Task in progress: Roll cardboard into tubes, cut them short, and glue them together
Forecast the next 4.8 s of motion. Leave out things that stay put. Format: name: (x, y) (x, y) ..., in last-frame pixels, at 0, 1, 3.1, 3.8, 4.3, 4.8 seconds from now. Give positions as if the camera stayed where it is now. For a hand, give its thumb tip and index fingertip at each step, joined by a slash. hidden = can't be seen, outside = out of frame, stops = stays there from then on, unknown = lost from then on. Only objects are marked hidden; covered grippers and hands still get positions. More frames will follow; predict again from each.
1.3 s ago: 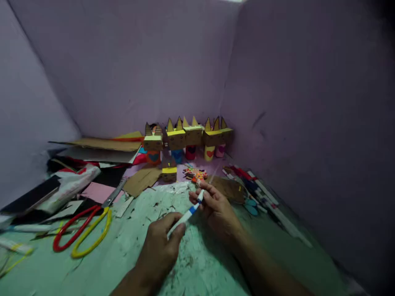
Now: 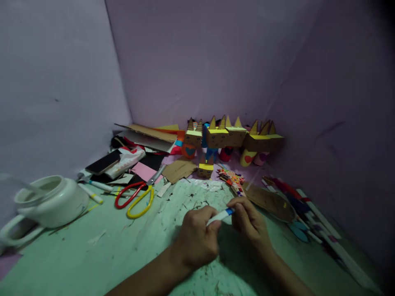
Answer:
white marker with blue band: (220, 216) (226, 188) (95, 190) stops
left hand: (216, 222)/(220, 228) (205, 211)/(212, 220) unknown
right hand: (234, 204)/(227, 207) (205, 197)/(207, 205) (209, 205)/(204, 196) (147, 254)/(143, 213) unknown

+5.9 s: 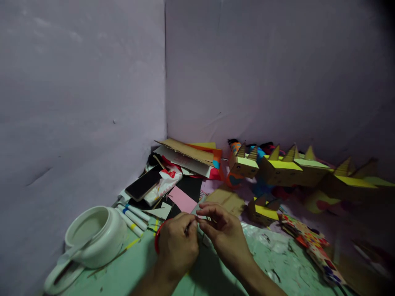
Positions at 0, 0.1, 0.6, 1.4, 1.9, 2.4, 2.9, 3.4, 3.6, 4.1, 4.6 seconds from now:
large folded cardboard sheet: (186, 155) (186, 155) (186, 155) (186, 155) (186, 155) (186, 155) (181, 151) (184, 141) (187, 130) (204, 86) (194, 109)
left hand: (193, 220)/(200, 225) (192, 221)/(200, 226) (184, 215)/(185, 231) (191, 216)/(185, 224) (200, 222)/(187, 233) (190, 211)/(189, 227) (192, 224)/(199, 223) (192, 225)/(199, 225) (192, 223)/(199, 226) (191, 225)/(197, 228) (189, 224)/(196, 228)
right hand: (199, 221)/(200, 216) (198, 222)/(198, 217) (190, 186)/(184, 179) (173, 202)/(167, 201) (193, 213)/(188, 204) (214, 184)/(208, 180) (193, 164)/(194, 158) (202, 145)/(203, 140) (211, 133)/(209, 129) (235, 107)/(230, 104) (215, 131)/(215, 127)

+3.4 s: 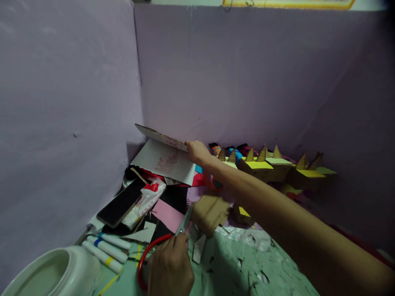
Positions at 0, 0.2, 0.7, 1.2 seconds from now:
large folded cardboard sheet: (165, 150) (168, 139) (181, 95) (173, 117)
right hand: (184, 153)/(185, 147) (193, 141)/(190, 136) (212, 115)/(207, 112) (196, 139)/(196, 134)

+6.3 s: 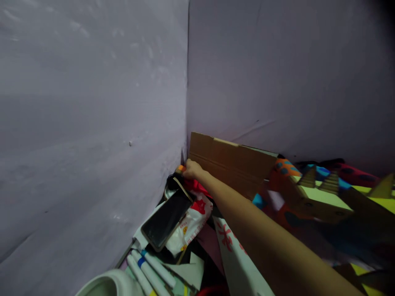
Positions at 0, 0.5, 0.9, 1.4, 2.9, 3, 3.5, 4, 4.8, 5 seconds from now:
white cardboard piece with red and black print: (242, 265) (242, 265) (242, 265) (242, 265) (242, 265) (242, 265) (242, 265) (242, 265) (267, 287) outside
short orange cardboard tube: (181, 169) outside hidden hidden hidden hidden hidden outside outside outside
right hand: (181, 168)/(183, 165) outside/(283, 272) unknown

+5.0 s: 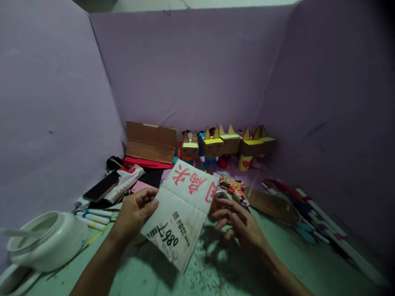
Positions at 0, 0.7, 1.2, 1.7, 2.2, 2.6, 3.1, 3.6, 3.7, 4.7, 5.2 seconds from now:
white cardboard piece with red and black print: (180, 213) (229, 288) (222, 283) (220, 274) (220, 269) (221, 268) (214, 263) (211, 254) (211, 254) (213, 261) (215, 267)
left hand: (161, 201)/(162, 196) outside outside outside (208, 273)/(205, 291) (207, 270)/(204, 284) (205, 266)/(205, 258) (200, 253)/(204, 254) (200, 254)/(204, 254) (200, 266)/(211, 247) (202, 274)/(215, 258)
right hand: (229, 214)/(220, 204) (268, 288)/(250, 277) outside outside (231, 273)/(244, 290) (238, 289)/(229, 268) (230, 276)/(221, 260) (223, 257)/(216, 252) (222, 256)/(216, 251) (226, 271)/(216, 250) (229, 274)/(217, 256)

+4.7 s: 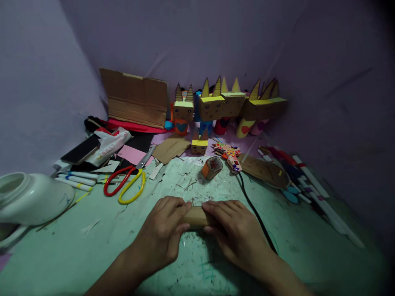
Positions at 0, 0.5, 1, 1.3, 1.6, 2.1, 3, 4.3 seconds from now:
white cardboard piece with red and black print: (196, 218) (198, 222) (189, 224) (200, 227) (213, 223) (214, 208) (194, 196) (200, 224)
left hand: (184, 222)/(195, 207) (184, 228)/(198, 216) (154, 206)/(161, 193) (197, 234)/(200, 205) (196, 224)/(196, 213) (193, 215)/(192, 199) (169, 202)/(176, 188) (188, 235)/(191, 216)
right hand: (208, 225)/(200, 209) (211, 227)/(201, 214) (210, 230)/(201, 217) (208, 230)/(199, 217) (230, 230)/(233, 199) (242, 217)/(236, 186) (196, 213)/(220, 178) (226, 238)/(217, 232)

